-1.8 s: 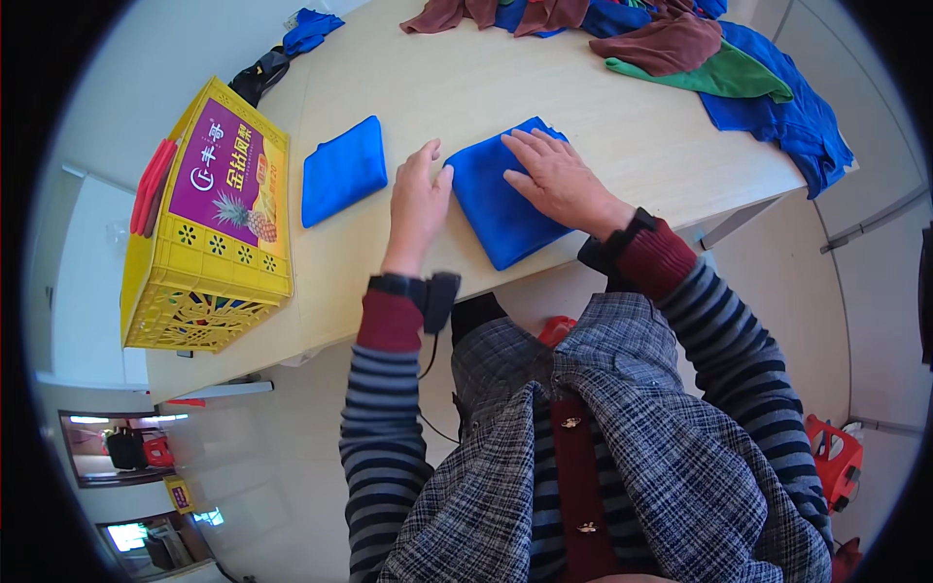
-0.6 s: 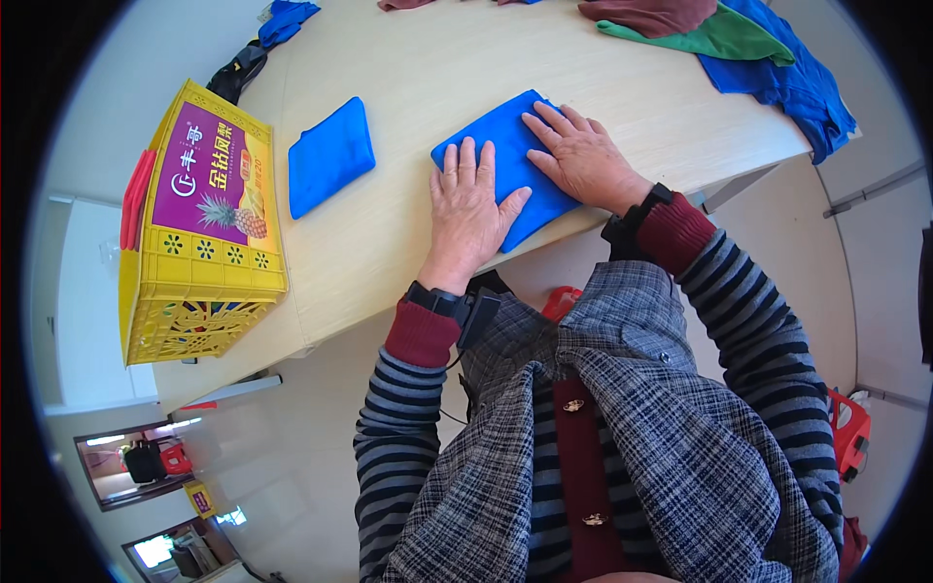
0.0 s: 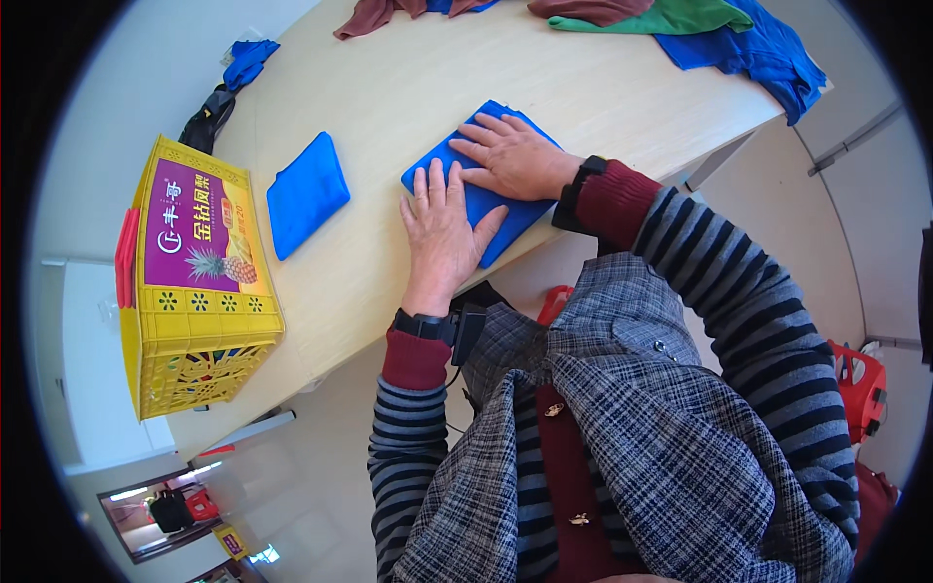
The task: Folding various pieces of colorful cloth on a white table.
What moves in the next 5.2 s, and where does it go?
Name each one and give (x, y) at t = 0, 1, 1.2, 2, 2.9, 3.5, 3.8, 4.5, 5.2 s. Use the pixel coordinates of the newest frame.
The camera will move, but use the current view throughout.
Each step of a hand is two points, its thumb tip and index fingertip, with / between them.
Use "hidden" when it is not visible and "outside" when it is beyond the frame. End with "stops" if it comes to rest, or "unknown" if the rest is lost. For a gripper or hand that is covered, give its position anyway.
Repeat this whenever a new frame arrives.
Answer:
folded blue cloth: (487, 178) (485, 173) (485, 175) (487, 177) (481, 179) (487, 185) (491, 182) (453, 238) (251, 193)
left hand: (499, 210)/(450, 165) (488, 225)/(456, 186) (486, 222)/(455, 185) (492, 199)/(456, 162) (440, 203)/(413, 181) (501, 185)/(470, 148) (505, 184)/(474, 145) (469, 314)/(475, 294) (227, 213)/(228, 197)
right hand: (465, 182)/(450, 149) (491, 190)/(481, 147) (539, 152)/(535, 116) (472, 188)/(466, 146) (513, 164)/(517, 138) (491, 195)/(493, 147) (496, 192)/(497, 141) (461, 232)/(455, 179) (522, 197)/(510, 166)

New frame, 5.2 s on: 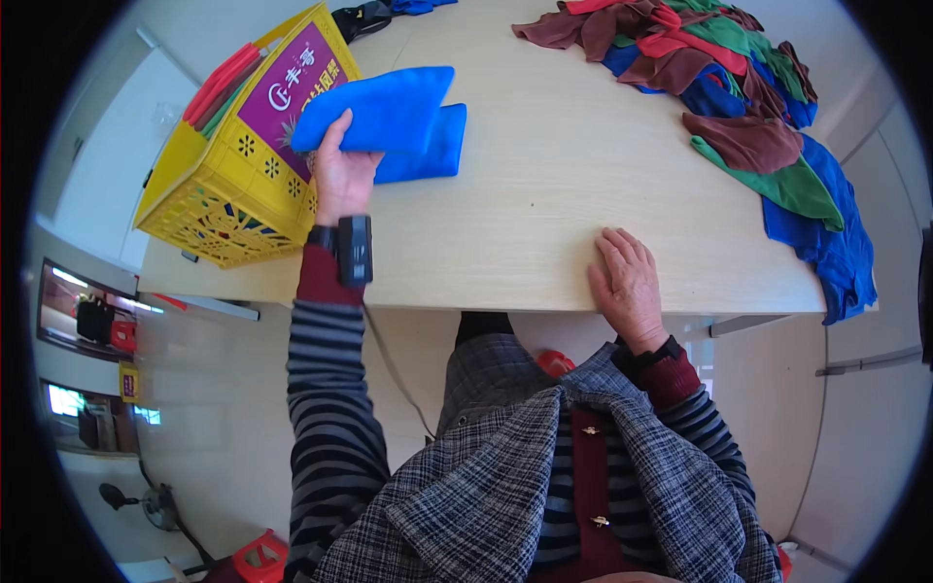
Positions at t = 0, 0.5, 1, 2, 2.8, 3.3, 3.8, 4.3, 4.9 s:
folded blue cloth: (379, 112) (411, 127) (403, 109) (407, 128) stops
reddish-brown cloth: (749, 141) (749, 141) (749, 141) (749, 141) (751, 139) (755, 134) (802, 225) (749, 292) (732, 250)
left hand: (352, 113)/(358, 101) (385, 125)/(391, 123) (376, 103)/(381, 104) (368, 136)/(382, 143) (455, 258)/(454, 265) (457, 257)/(456, 263) (518, 256)/(524, 242) (652, 208)/(671, 193) (577, 107)/(581, 99)
right hand: (597, 267)/(603, 237) (595, 268)/(603, 238) (596, 269)/(605, 238) (590, 267)/(602, 239) (785, 135)/(781, 125) (780, 141)/(776, 132) (684, 277)/(685, 268) (637, 351)/(626, 330) (718, 273)/(720, 248)

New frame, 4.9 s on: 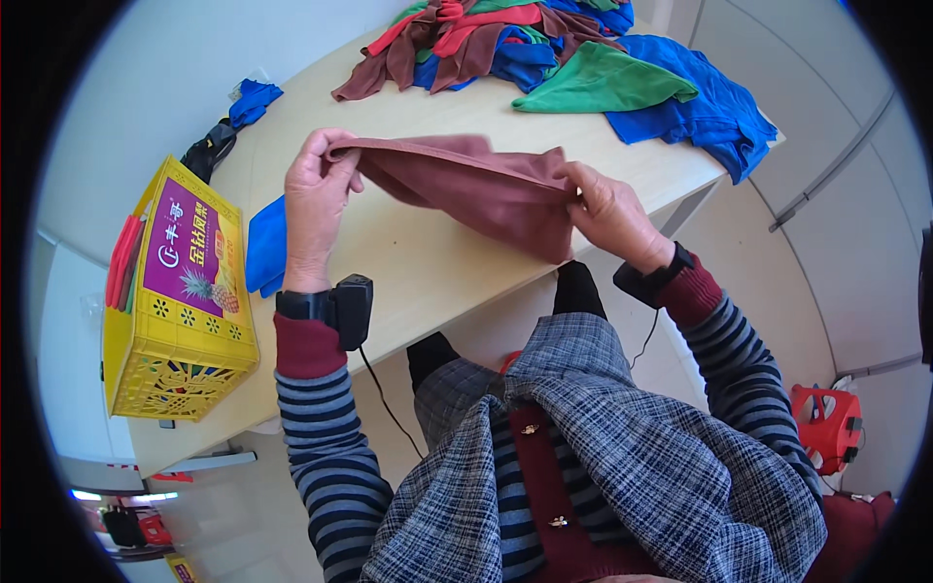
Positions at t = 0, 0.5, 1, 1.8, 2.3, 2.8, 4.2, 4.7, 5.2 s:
reddish-brown cloth: (469, 189) (434, 188) (444, 229) (424, 234) (423, 234) (424, 235) (439, 223) (450, 234) (410, 193)
left hand: (362, 151)/(362, 142) (303, 162)/(306, 154) (406, 212)/(396, 191) (489, 257)/(483, 241) (486, 266)/(477, 257) (481, 273)/(465, 268) (493, 284)/(478, 273) (361, 272)/(365, 264) (273, 218)/(277, 206)
right hand: (575, 205)/(561, 184) (568, 166)/(568, 171) (513, 220)/(509, 228) (503, 246)/(499, 250) (507, 236)/(505, 236) (495, 263)/(486, 262) (491, 270)/(488, 258) (539, 256)/(535, 253) (582, 140)/(575, 133)

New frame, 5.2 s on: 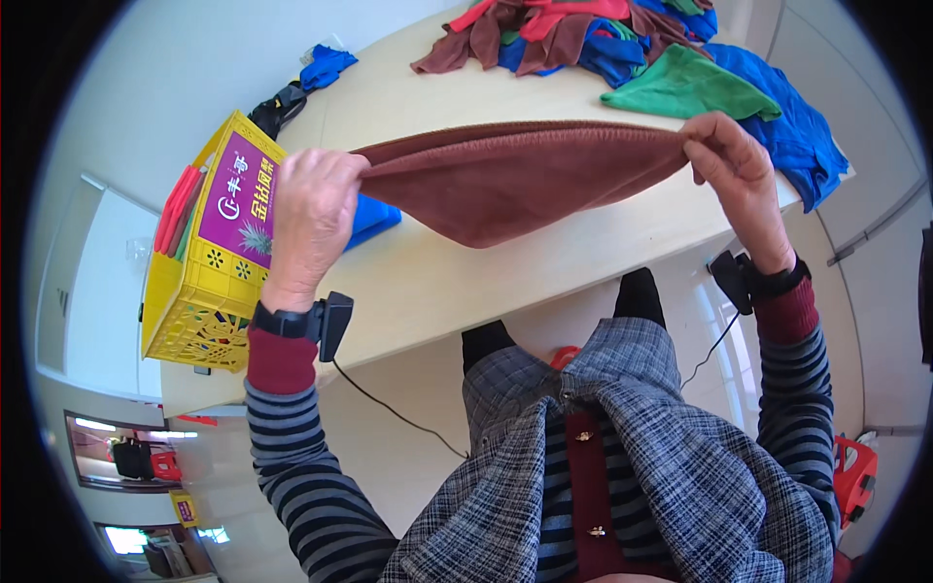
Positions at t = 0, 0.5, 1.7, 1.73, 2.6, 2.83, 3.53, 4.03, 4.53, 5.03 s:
reddish-brown cloth: (510, 175) (517, 135) (517, 105) (517, 79) (531, 195) (535, 201) (541, 201) (524, 222) (526, 216) (543, 202)
left hand: (355, 181)/(362, 170) (257, 116)/(254, 101) (340, 84)/(339, 77) (336, 73)/(334, 65) (438, 290)/(439, 284) (466, 310)/(467, 303) (443, 285)/(444, 278) (419, 279)/(415, 264) (478, 258)/(460, 226) (463, 201)/(460, 175)
right hand: (687, 149)/(680, 141) (746, 25)/(729, 14) (660, 6)/(655, 7) outside (649, 247)/(648, 240) (662, 223)/(660, 218) (663, 260)/(661, 258) (571, 309)/(574, 303) (619, 157)/(627, 155) (676, 211)/(676, 215)

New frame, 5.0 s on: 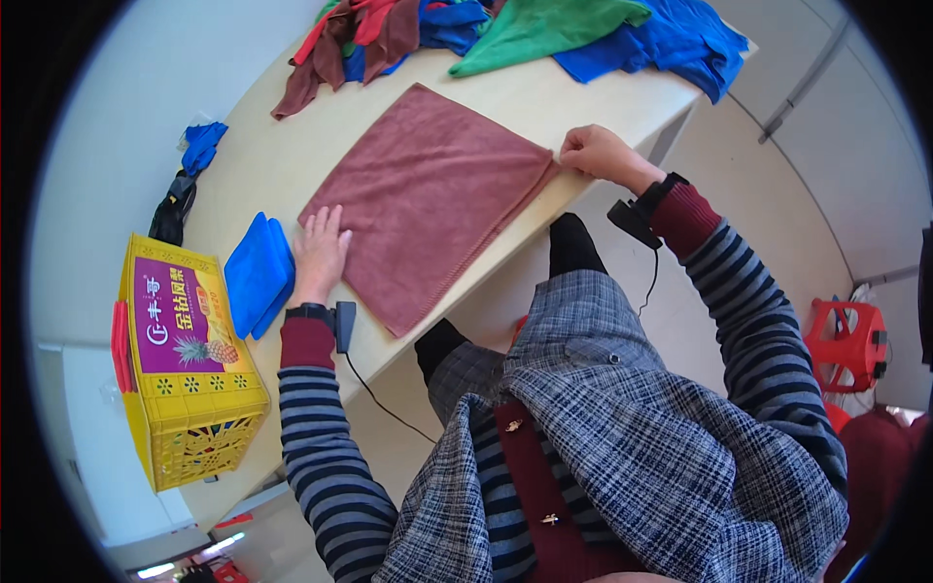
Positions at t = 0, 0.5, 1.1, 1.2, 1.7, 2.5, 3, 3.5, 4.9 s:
reddish-brown cloth: (423, 204) (416, 196) (425, 189) (426, 189) (424, 192) (421, 195) (402, 208) (398, 204) (313, 162)
left hand: (351, 233)/(340, 208) (549, 167)/(541, 164) (524, 164)/(524, 162) (528, 164)/(527, 162) (544, 174)/(542, 173) (544, 180)/(541, 180) (512, 199)/(506, 189) (399, 305)/(392, 299) (160, 244)/(157, 247)
right hand: (563, 157)/(567, 161) (558, 170)/(559, 168) (558, 178)/(557, 169) (557, 177)/(558, 168) (562, 175)/(561, 167) (562, 176)/(559, 169) (530, 179)/(520, 170) (516, 145)/(511, 139) outside

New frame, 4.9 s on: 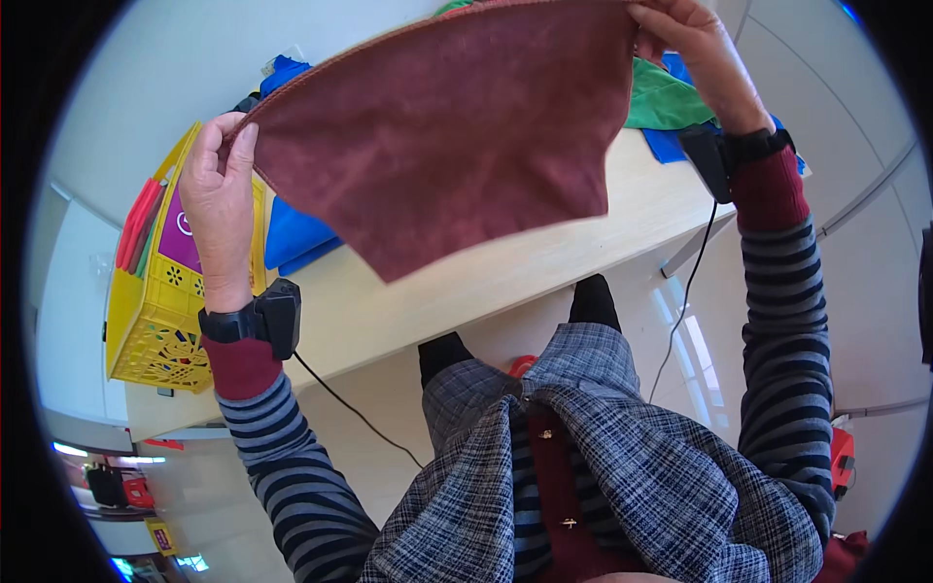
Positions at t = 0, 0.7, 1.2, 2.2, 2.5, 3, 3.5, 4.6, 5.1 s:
reddish-brown cloth: (459, 131) (466, 118) (484, 210) (486, 221) (485, 219) (483, 224) (479, 233) (481, 219) (479, 229)
left hand: (259, 130)/(253, 132) (326, 191)/(321, 187) (402, 315)/(401, 308) (440, 261)/(419, 224) (438, 239)/(416, 205) (436, 231)/(416, 198) (445, 187)/(428, 161) (457, 244)/(438, 210) unknown
right hand: (625, 11)/(617, 12) (610, 88)/(604, 81) (608, 243)/(609, 237) (572, 230)/(587, 192) (497, 213)/(505, 174) (519, 185)/(527, 152) unknown

